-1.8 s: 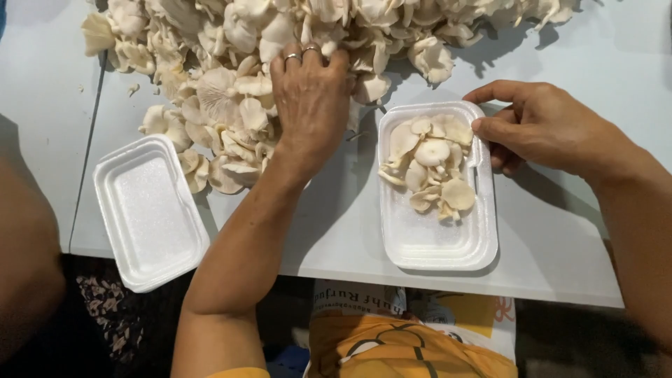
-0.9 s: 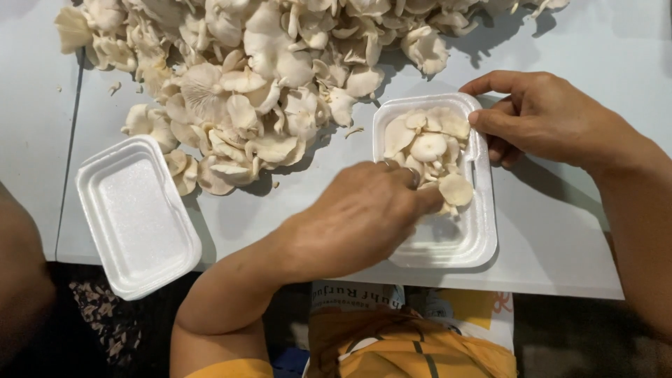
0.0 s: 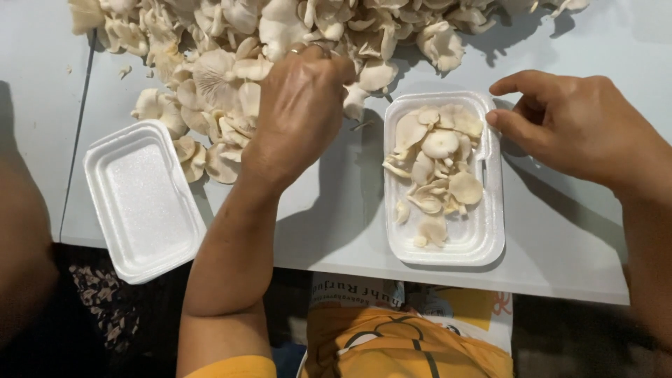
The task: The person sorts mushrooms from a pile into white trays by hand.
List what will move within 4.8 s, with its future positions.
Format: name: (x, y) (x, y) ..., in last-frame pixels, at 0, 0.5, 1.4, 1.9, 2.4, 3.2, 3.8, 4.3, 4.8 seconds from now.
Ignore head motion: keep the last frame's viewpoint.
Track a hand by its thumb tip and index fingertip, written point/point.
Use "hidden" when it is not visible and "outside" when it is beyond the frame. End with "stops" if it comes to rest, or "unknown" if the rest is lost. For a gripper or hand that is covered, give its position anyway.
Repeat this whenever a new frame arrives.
fan-shaped cream oyster mushroom: hidden hidden hidden hidden hidden (342, 51) (438, 198) (433, 208) (433, 208)
left hand: (334, 73)/(348, 79) (362, 109)/(359, 130) (336, 108)/(338, 99) (366, 116)/(346, 104) (321, 98)/(321, 113) (321, 37)/(325, 46) (421, 175)/(436, 197) (315, 79)/(313, 89) (342, 114)/(373, 101)

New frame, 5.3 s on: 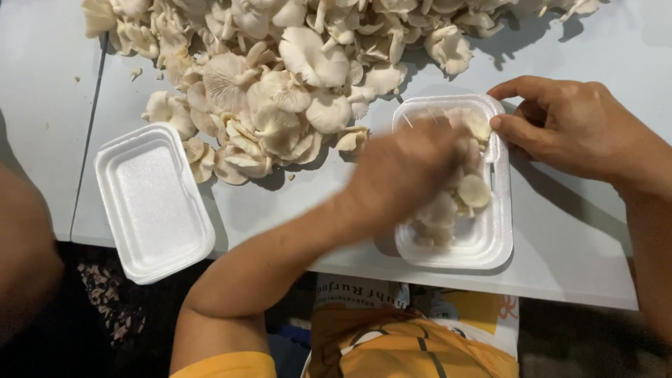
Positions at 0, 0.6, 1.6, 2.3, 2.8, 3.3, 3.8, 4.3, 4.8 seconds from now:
small beige oyster mushroom: hidden hidden (405, 157) (403, 187) stops
yellowish ragged mushroom: (352, 140) (352, 140) (352, 140) (352, 140) (357, 127) (413, 180) (474, 239) (472, 230) (472, 230)
frilly white oyster mushroom: hidden (364, 96) (364, 96) (364, 96) (364, 96) (364, 96) (364, 96) (411, 123) (485, 164)
left hand: (460, 153)/(455, 145) (356, 74)/(346, 67) (376, 152)/(376, 158) (345, 112)/(349, 119) (348, 120)/(353, 120) (512, 220)/(507, 228) (487, 209)/(482, 211) (342, 87)/(368, 84) (461, 153)/(480, 133)

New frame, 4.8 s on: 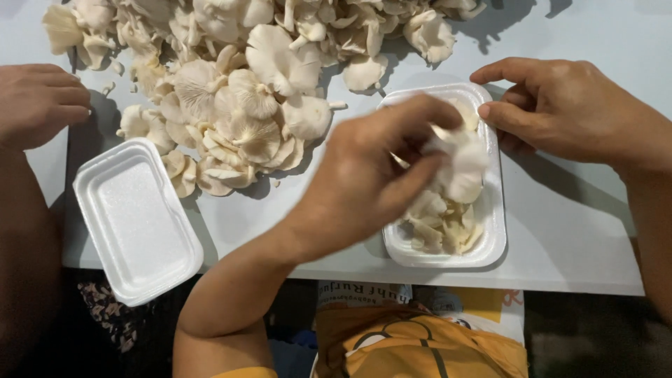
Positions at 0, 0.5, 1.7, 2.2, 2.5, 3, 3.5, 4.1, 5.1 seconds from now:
frilly white oyster mushroom: (462, 166) (460, 168) (456, 114) (463, 89) (462, 86) (480, 85) (454, 138) (455, 131) (455, 131)
smooth oval oyster mushroom: (307, 117) (307, 117) (307, 117) (307, 117) (307, 117) hidden hidden (312, 102) (324, 60)
left hand: (440, 153)/(457, 132) (445, 152)/(454, 138) (389, 90)/(385, 93) (440, 94)/(450, 116) (431, 94)/(453, 112) (371, 43)/(348, 20) (297, 93)/(313, 111) (300, 107)/(304, 104) (289, 52)/(297, 81)
right hand: (484, 110)/(475, 92) (482, 111)/(472, 91) (482, 112)/(468, 117) (487, 97)/(479, 106) (487, 97)/(478, 101) (502, 75)/(495, 58) (469, 134)/(469, 122) (487, 91)/(485, 93) (483, 77)/(480, 75)

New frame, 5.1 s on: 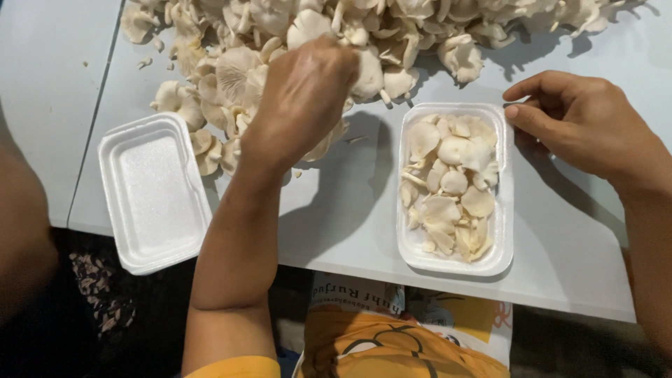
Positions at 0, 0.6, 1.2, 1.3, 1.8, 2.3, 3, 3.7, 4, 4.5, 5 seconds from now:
flat beige mushroom cap: hidden hidden hidden hidden hidden hidden (450, 136) (454, 128) (455, 122) stops
left hand: (337, 63)/(340, 90) (319, 107)/(327, 121) (313, 106)/(325, 126) (319, 107)/(326, 125) (320, 101)/(327, 125) (322, 101)/(333, 118) (450, 138)/(454, 120) (458, 114)/(462, 107) (450, 106)/(461, 100) (458, 111)/(471, 82) (501, 194)/(501, 116)
right hand: (511, 111)/(507, 109) (512, 111)/(505, 108) (512, 111)/(505, 105) (513, 111)/(506, 105) (512, 111)/(504, 106) (510, 112)/(504, 106) (510, 115)/(503, 111) (509, 113)/(502, 109) (508, 114)/(500, 109) (505, 118)/(499, 113) (497, 119)/(488, 112)

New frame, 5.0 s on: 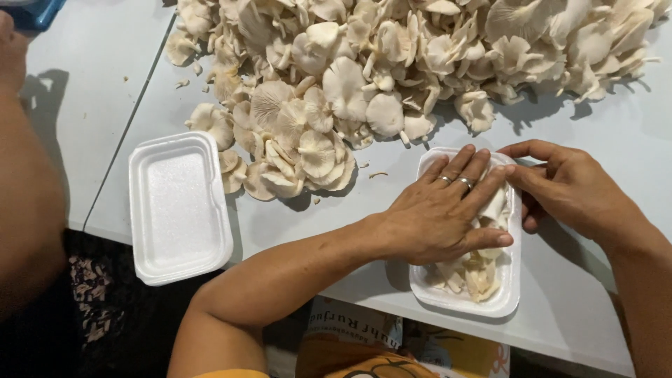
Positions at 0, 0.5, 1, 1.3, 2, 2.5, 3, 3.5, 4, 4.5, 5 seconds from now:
round white mushroom with stem: hidden hidden hidden (328, 36) (324, 40) (334, 32) (400, 63) (498, 162) (474, 160) (470, 158) hidden
small ivory mushroom cap: hidden hidden hidden hidden hidden hidden hidden hidden (499, 161) (487, 169) (500, 165)
left hand: (510, 237)/(510, 166) (506, 185)/(511, 144) (365, 35)/(367, 34) (319, 46)/(320, 18) (309, 46)/(318, 8) (327, 43)/(321, 27) (398, 75)/(397, 71) (497, 170)/(496, 163) (472, 161)/(483, 151) (462, 160)/(470, 151) (454, 194)/(492, 180)
right hand: (506, 168)/(496, 160) (506, 165)/(494, 160) (503, 162)/(491, 162) (500, 164)/(486, 161) (499, 165)/(487, 164) (500, 164)/(487, 160) (502, 161)/(486, 161) (522, 170)/(505, 143) (514, 163)/(508, 159) (499, 166)/(498, 173) (513, 162)/(504, 158)

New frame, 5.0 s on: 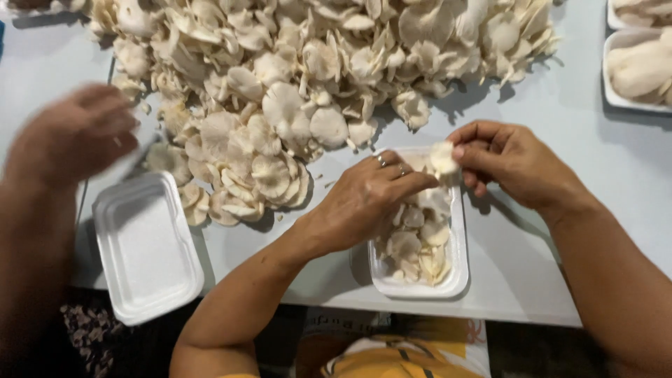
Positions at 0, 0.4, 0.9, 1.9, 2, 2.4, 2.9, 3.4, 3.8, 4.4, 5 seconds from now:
round white mushroom with stem: hidden hidden hidden (420, 147) (418, 149) (408, 155) (404, 142) (412, 153) (424, 161) (387, 147) (376, 134)
small ivory mushroom cap: (443, 159) (438, 168) (433, 170) hidden hidden hidden hidden hidden hidden (430, 165) (430, 165)
left hand: (402, 195)/(432, 179) (392, 163)/(387, 158) (397, 165)/(395, 158) (413, 178)/(401, 145) (416, 177)/(405, 132) (413, 178)/(415, 127) (399, 164)/(403, 116) (407, 171)/(400, 111) (413, 183)/(406, 106) (404, 156)/(413, 143) (372, 138)/(380, 104)
right hand: (454, 155)/(446, 151) (446, 161)/(436, 161) (439, 166)/(428, 157) (441, 152)/(440, 144) (442, 155)/(441, 146) (429, 168)/(426, 157) (445, 155)/(402, 147) (455, 177)/(429, 132) (429, 185)/(455, 96) (486, 116)/(498, 110) (437, 160)/(432, 141)

